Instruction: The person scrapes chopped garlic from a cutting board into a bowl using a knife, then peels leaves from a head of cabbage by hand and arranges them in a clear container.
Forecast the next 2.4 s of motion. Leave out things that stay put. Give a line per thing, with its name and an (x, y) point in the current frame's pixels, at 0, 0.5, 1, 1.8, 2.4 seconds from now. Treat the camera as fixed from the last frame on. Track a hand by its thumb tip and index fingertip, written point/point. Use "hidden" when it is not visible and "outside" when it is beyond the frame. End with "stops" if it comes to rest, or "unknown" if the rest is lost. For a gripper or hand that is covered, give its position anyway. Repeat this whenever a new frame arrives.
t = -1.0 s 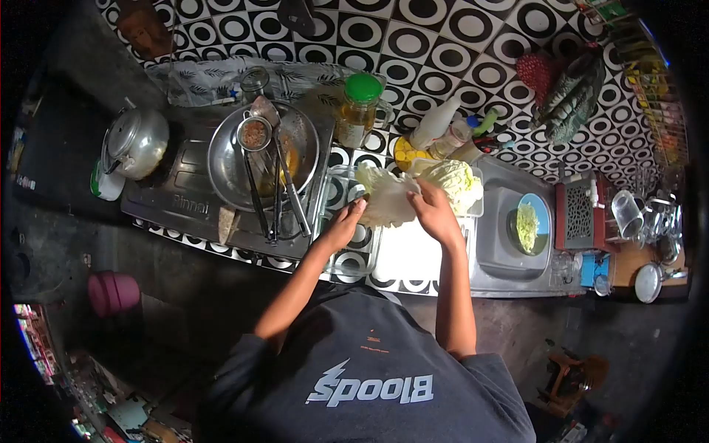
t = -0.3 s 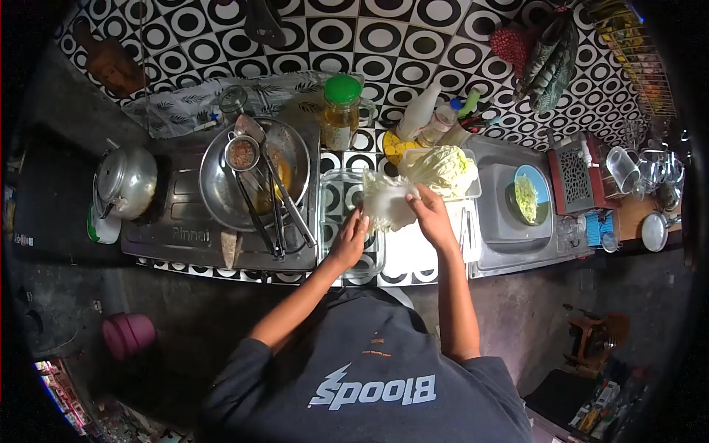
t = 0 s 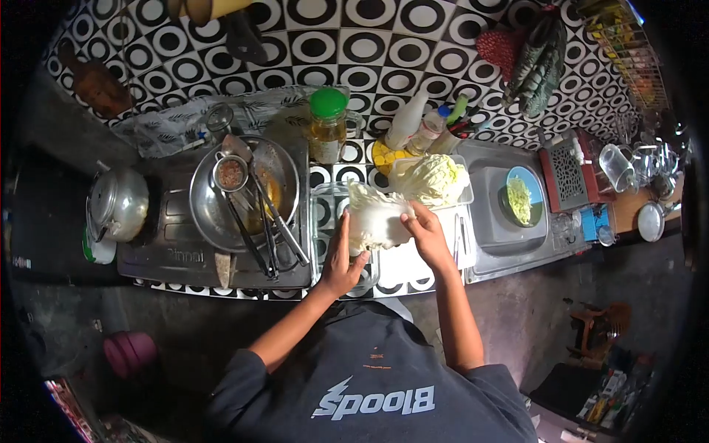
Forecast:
pale cabbage leaf: (377, 218) (367, 214) (369, 223) (361, 222) (357, 219)
left hand: (367, 251)/(346, 215) (341, 225)/(338, 203) (372, 233)/(358, 212) (366, 220)/(347, 205) (379, 229)/(362, 219)
right hand: (401, 214)/(397, 208) (399, 221)/(391, 210) (406, 237)/(396, 229) (397, 235)/(387, 230) (396, 232)/(387, 230)

